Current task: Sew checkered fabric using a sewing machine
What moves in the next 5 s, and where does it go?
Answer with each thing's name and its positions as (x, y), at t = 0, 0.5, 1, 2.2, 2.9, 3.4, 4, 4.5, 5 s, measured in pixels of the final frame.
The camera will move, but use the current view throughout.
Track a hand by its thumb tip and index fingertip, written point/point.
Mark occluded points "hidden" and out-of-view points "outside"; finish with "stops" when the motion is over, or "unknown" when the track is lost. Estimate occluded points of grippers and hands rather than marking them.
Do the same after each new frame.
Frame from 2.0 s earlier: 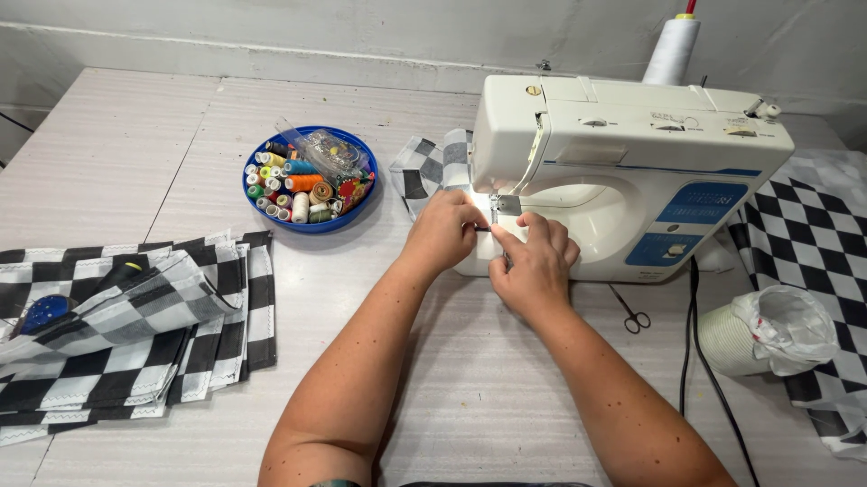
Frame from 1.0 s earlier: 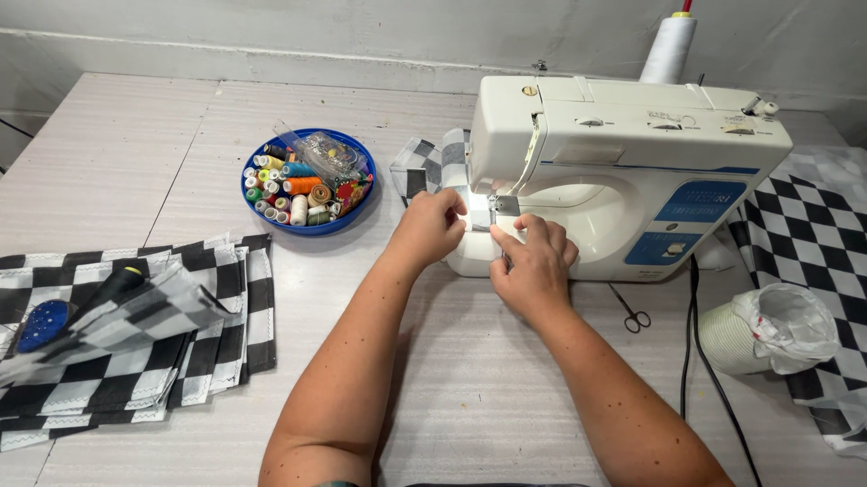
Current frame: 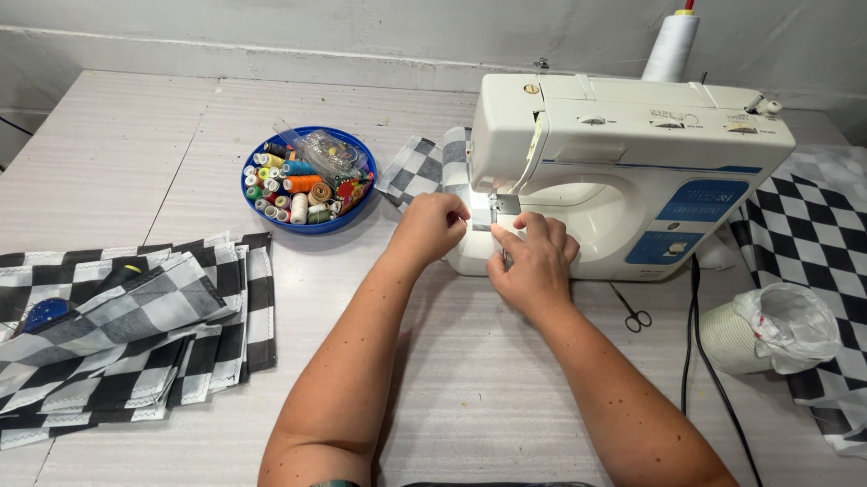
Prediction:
black-and-white checkered fabric piece: (431, 170) (433, 168) (428, 168) (431, 165) (430, 162) (437, 160) (442, 154) (437, 187) (427, 193)
left hand: (457, 224)/(465, 223) (456, 220)/(464, 218) (456, 214)/(464, 212) (460, 212)/(474, 212) (461, 213)/(475, 210) (460, 213)/(476, 208) (461, 210)/(474, 205) (500, 243)/(483, 235) (493, 241)/(483, 237)
right hand: (501, 256)/(493, 232) (492, 249)/(493, 230) (489, 242)/(494, 221) (496, 259)/(505, 232) (505, 271)/(513, 243) (510, 275)/(516, 246) (542, 144)/(522, 151) (525, 150)/(512, 156) (536, 171)/(523, 176)

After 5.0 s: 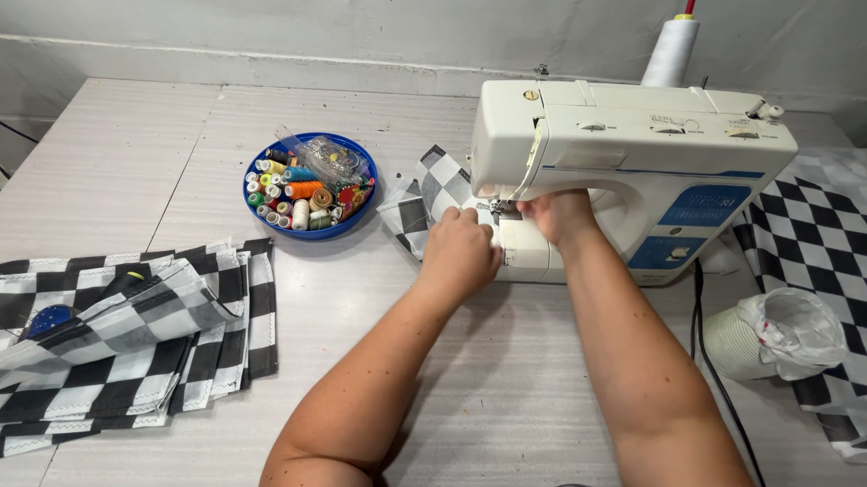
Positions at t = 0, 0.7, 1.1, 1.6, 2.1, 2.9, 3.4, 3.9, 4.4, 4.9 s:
black-and-white checkered fabric piece: (428, 200) (433, 232) (436, 226) (416, 295) (441, 303) (447, 298) (449, 319) stops
left hand: (494, 248)/(484, 244) (421, 308)/(421, 309) (390, 303)/(403, 273) (456, 419)/(461, 411) (490, 447)/(502, 434) (499, 327)/(483, 320) (466, 405)/(448, 380) (452, 388)/(435, 375) (520, 429)/(481, 426) (518, 432)/(497, 430)
right hand: (537, 177)/(525, 181) (536, 312)/(527, 305) (497, 340)/(490, 332) (489, 361)/(473, 367) (483, 393)/(501, 414) (494, 421)/(517, 437) (489, 445)/(511, 437) (508, 448)/(517, 445) (498, 460)/(517, 470) (496, 451)/(506, 461)

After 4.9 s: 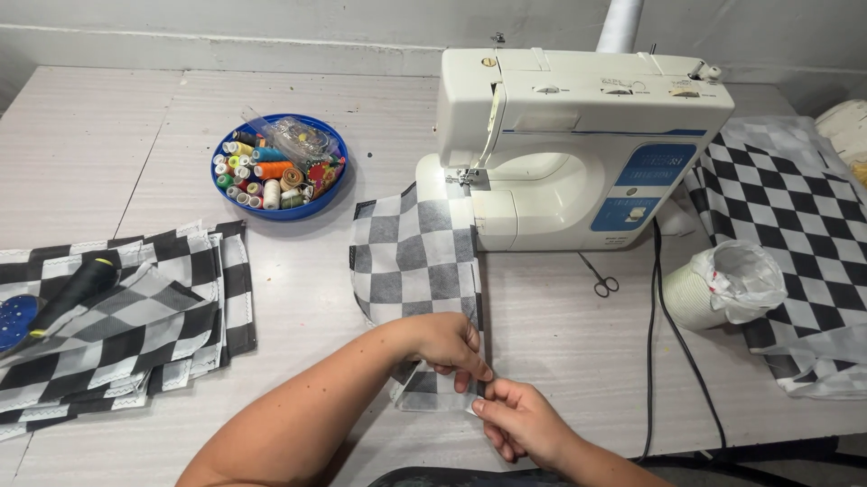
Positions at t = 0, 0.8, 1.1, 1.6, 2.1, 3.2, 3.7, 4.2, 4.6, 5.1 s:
black-and-white checkered fabric piece: (423, 281) (422, 280) (416, 290) (415, 290) (417, 290) (407, 290) (409, 289) (409, 286) (407, 282) (408, 277)
left hand: (492, 380)/(472, 379) (489, 377)/(469, 375) (478, 301)/(465, 286) (486, 301)/(479, 244) (483, 294)/(476, 230) (473, 295)/(470, 226) (474, 294)/(470, 226) (473, 290)/(471, 222) (470, 287)/(468, 220) (470, 282)/(467, 215)
right hand: (474, 403)/(483, 411) (475, 409)/(485, 424) (475, 410)/(487, 423) (476, 409)/(489, 421) (479, 408)/(495, 421) (462, 410)/(481, 421) (463, 410)/(480, 421) (462, 406)/(477, 417) (457, 401)/(474, 412) (457, 394)/(476, 407)

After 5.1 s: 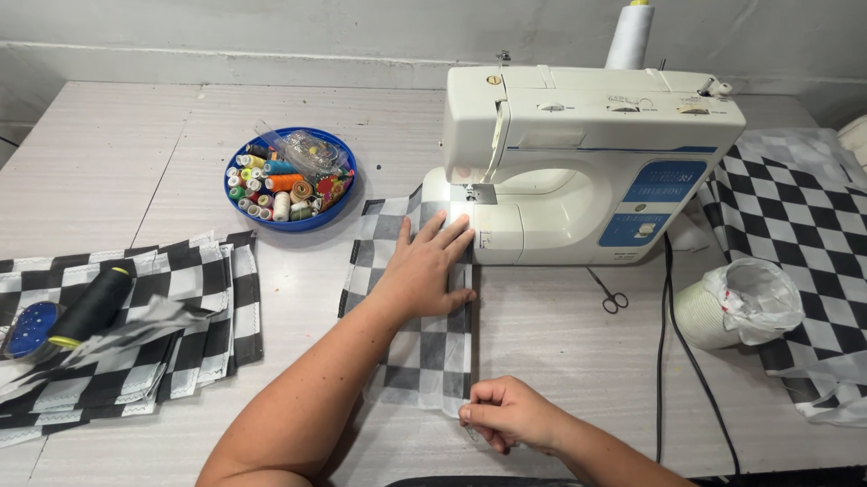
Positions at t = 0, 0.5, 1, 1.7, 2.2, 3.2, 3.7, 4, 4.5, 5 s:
black-and-white checkered fabric piece: (410, 291) (411, 286) (413, 282) (415, 277) (414, 272) (417, 265) (417, 261) (417, 259) (421, 257) (421, 253)
left hand: (472, 297)/(471, 229) (475, 291)/(471, 225) (475, 285)/(471, 220) (475, 279)/(471, 215) (475, 274)/(470, 212) (474, 266)/(469, 219) (475, 260)/(468, 226) (473, 258)/(469, 223) (476, 254)/(460, 236) (475, 250)/(463, 235)
right hand: (458, 410)/(477, 424) (460, 405)/(471, 418) (462, 397)/(471, 412) (465, 389)/(472, 404) (466, 381)/(478, 396) (464, 371)/(477, 386) (465, 365)/(481, 380) (466, 362)/(481, 378) (467, 357)/(478, 372) (464, 353)/(473, 370)

